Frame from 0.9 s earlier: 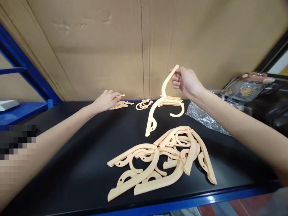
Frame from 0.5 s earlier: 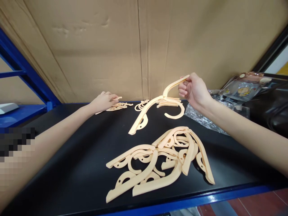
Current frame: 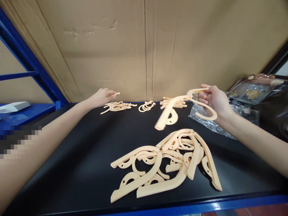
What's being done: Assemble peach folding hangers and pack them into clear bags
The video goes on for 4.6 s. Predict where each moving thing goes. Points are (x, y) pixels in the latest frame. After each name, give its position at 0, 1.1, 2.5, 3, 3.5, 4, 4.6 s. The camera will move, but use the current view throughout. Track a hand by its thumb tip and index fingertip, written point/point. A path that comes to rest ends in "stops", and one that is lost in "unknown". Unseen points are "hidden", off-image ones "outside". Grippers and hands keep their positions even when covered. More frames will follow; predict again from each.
peach folding hanger: (187, 101) (167, 125) (140, 125) (151, 108) (153, 88) (154, 99) (182, 110)
left hand: (118, 98)/(118, 98) (172, 126)/(166, 132) (166, 112)/(147, 120) (148, 100)/(153, 96) (149, 90)/(145, 99) (153, 101)/(152, 107) (124, 100)/(121, 95)
right hand: (205, 89)/(203, 86) (184, 117)/(182, 114) (171, 95)/(172, 98) (159, 93)/(155, 99) (156, 84)/(152, 84) (164, 99)/(161, 102) (176, 94)/(173, 91)

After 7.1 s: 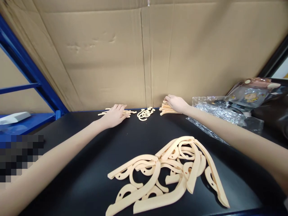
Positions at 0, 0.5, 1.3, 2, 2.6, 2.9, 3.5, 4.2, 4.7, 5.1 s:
peach folding hanger: (179, 150) (182, 156) (179, 129) (177, 129) (176, 128) (178, 110) (147, 112) (140, 131) (136, 134) (137, 133)
left hand: (128, 113)/(126, 107) (155, 158)/(155, 151) (163, 114)/(164, 119) (150, 110)/(149, 116) (147, 109)/(143, 115) (130, 107)/(126, 110) (146, 109)/(145, 117) (151, 131)/(146, 132) (151, 136)/(144, 132) (152, 136)/(143, 133)
right hand: (167, 102)/(165, 103) (167, 145)/(163, 146) (166, 116)/(168, 121) (156, 111)/(154, 112) (154, 111)/(155, 117) (162, 96)/(163, 100) (170, 99)/(172, 101) (148, 123)/(152, 122) (151, 126)/(151, 130) (157, 128)/(153, 131)

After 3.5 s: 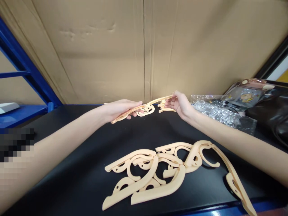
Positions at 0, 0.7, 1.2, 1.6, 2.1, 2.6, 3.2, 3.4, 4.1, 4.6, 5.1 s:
peach folding hanger: (146, 107) (140, 125) (135, 128) (136, 127) (129, 137) (141, 106) (140, 115) (144, 116) (142, 92) (140, 106) (137, 118)
left hand: (145, 103)/(145, 112) (151, 125)/(145, 126) (150, 130)/(143, 127) (152, 130)/(142, 127) (145, 121)/(148, 114) (136, 101)/(135, 101) (142, 109)/(141, 118) (144, 113)/(144, 120) (141, 91)/(151, 109) (137, 106)/(141, 112) (141, 113)/(140, 119)
right hand: (171, 95)/(172, 97) (147, 117)/(151, 116) (151, 121)/(150, 124) (156, 123)/(151, 126) (160, 100)/(159, 100) (143, 103)/(143, 107) (151, 108)/(147, 111) (155, 113)/(150, 115) (168, 84)/(171, 84) (160, 101)/(161, 101) (150, 111)/(148, 114)

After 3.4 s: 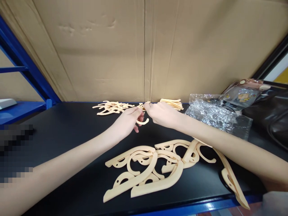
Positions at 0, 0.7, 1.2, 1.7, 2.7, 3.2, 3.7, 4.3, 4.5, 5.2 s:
peach folding hanger: (143, 114) (143, 90) (140, 104) (137, 116) (164, 94) (165, 101) hidden hidden hidden hidden
peach folding hanger: (173, 148) (173, 148) (173, 148) (173, 148) (173, 148) (173, 148) (173, 145) (170, 121) (169, 121) (176, 116)
small peach hanger end piece: hidden hidden hidden hidden (129, 94) (123, 103) hidden hidden hidden hidden
left hand: (144, 110)/(144, 117) (142, 89)/(151, 107) (137, 104)/(141, 109) (141, 110)/(140, 117) (129, 94)/(131, 97) (126, 99)/(127, 103) (157, 138)/(158, 132) (152, 112)/(152, 113) (152, 104)/(155, 107) (158, 96)/(156, 104)
right hand: (154, 111)/(150, 112) (168, 83)/(171, 82) (160, 100)/(161, 99) (150, 108)/(148, 112) (166, 93)/(163, 95) (167, 101)/(163, 100) (170, 144)/(170, 144) (158, 111)/(160, 112) (159, 103)/(160, 104) (164, 99)/(162, 100)

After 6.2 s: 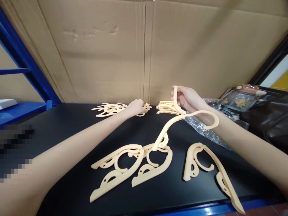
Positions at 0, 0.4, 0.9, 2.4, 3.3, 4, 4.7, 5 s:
peach folding hanger: (182, 117) (182, 118) (171, 119) (139, 131) (132, 129) (136, 108) (141, 107) (148, 107)
small peach hanger end piece: (144, 109) (141, 99) (114, 105) hidden hidden hidden hidden hidden
left hand: (148, 110)/(144, 108) (140, 99)/(140, 97) (117, 104)/(117, 102) (151, 133)/(133, 136) (151, 130)/(122, 128) (133, 109)/(136, 113) (142, 102)/(141, 109) (148, 103)/(146, 111)
right hand: (176, 90)/(174, 87) (175, 91)/(174, 88) (176, 95)/(175, 89) (150, 128)/(148, 127) (167, 101)/(164, 101) (146, 107)/(152, 118) (153, 102)/(148, 105) (160, 108)/(153, 107)

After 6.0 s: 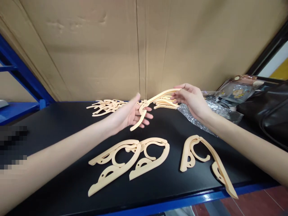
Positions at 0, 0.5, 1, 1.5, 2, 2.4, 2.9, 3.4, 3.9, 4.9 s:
peach folding hanger: (151, 102) (143, 133) (145, 133) (148, 130) (164, 97) (160, 98) hidden hidden hidden hidden
peach folding hanger: (152, 155) (152, 155) (152, 155) (152, 155) (152, 155) (152, 155) (152, 155) (153, 149) (161, 136) (169, 142)
small peach hanger end piece: hidden hidden hidden hidden (131, 103) (109, 102) hidden hidden hidden hidden
peach hanger hook: (141, 98) (139, 105) (139, 105) (139, 105) (139, 105) (139, 105) (139, 105) (139, 105) (139, 105) hidden
left hand: (144, 96)/(151, 112) (147, 126)/(151, 135) (150, 127)/(151, 140) (146, 128)/(141, 141) (130, 105)/(129, 111) (109, 105)/(113, 103) (122, 104)/(122, 95) (154, 129)/(151, 123) (144, 127)/(148, 122) (141, 110)/(139, 118)
right hand: (176, 92)/(175, 89) (154, 128)/(150, 124) (159, 128)/(157, 130) (171, 134)/(157, 136) (167, 98)/(161, 98) (161, 96)/(157, 97) (169, 97)/(163, 97) (158, 132)/(157, 129) (161, 127)/(163, 125) (149, 112)/(145, 113)

